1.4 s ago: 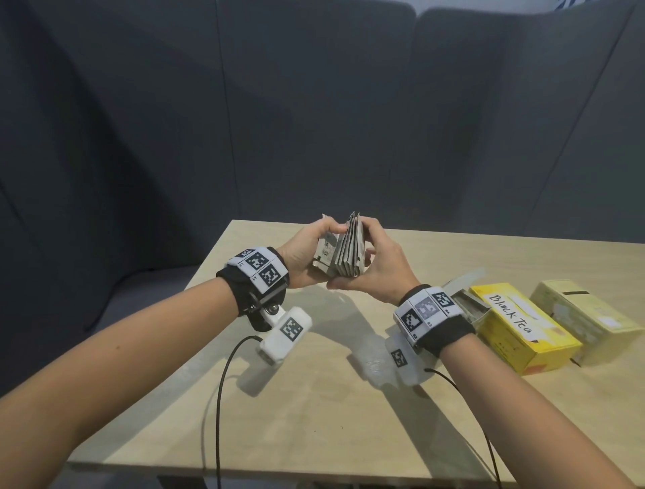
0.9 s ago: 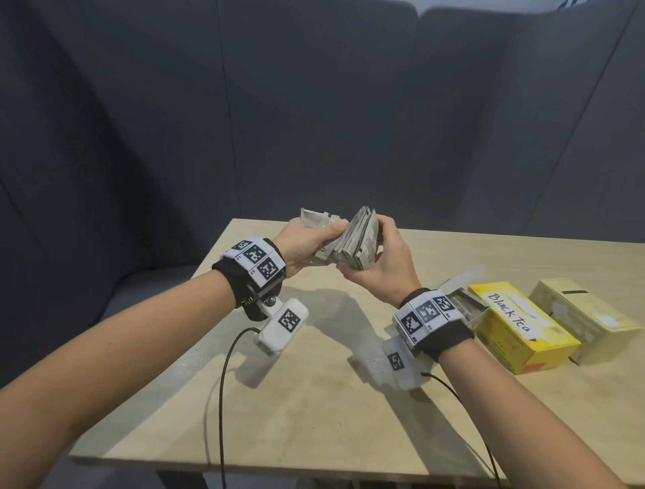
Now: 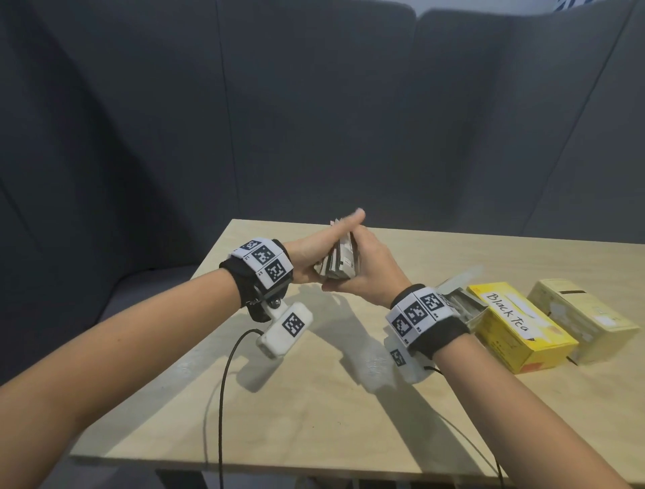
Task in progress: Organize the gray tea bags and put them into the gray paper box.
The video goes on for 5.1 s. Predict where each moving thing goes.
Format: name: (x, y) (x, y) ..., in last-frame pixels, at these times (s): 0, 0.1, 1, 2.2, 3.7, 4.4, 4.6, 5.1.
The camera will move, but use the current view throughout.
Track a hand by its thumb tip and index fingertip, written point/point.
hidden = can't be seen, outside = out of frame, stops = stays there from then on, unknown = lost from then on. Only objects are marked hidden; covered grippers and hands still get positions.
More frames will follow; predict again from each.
stack of gray tea bags: (340, 257) (341, 255) (365, 217) (492, 282) (444, 300) (440, 305) (440, 305) hidden
gray paper box: (466, 305) (466, 305) (466, 305) (452, 322) (445, 321) (448, 321) (444, 322) (436, 319)
left hand: (362, 211)/(368, 260) (369, 230)/(365, 259) (356, 189)/(387, 211) (433, 343)/(439, 298) (419, 330)/(442, 281) (446, 278)/(449, 238) (432, 286)/(439, 265) (409, 292)/(419, 285)
right hand: (320, 285)/(333, 231) (320, 286)/(333, 236) (362, 230)/(371, 200) (478, 282)/(483, 279) (452, 298)/(446, 287) (473, 255)/(461, 249) (468, 298)/(455, 283) (460, 311)/(449, 296)

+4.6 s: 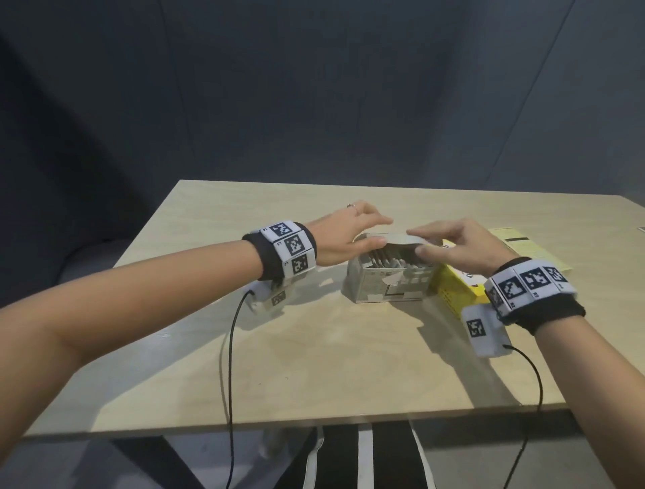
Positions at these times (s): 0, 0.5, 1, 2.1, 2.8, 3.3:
left hand: (381, 239)/(390, 217) (360, 247)/(372, 239) (370, 272)/(387, 253) (356, 252)/(373, 242) (353, 256)/(373, 242) (353, 259)/(372, 245)
right hand: (417, 250)/(405, 235) (409, 262)/(399, 249) (407, 286)/(395, 264) (401, 286)/(395, 275) (419, 285)/(445, 252) (422, 274)/(446, 255)

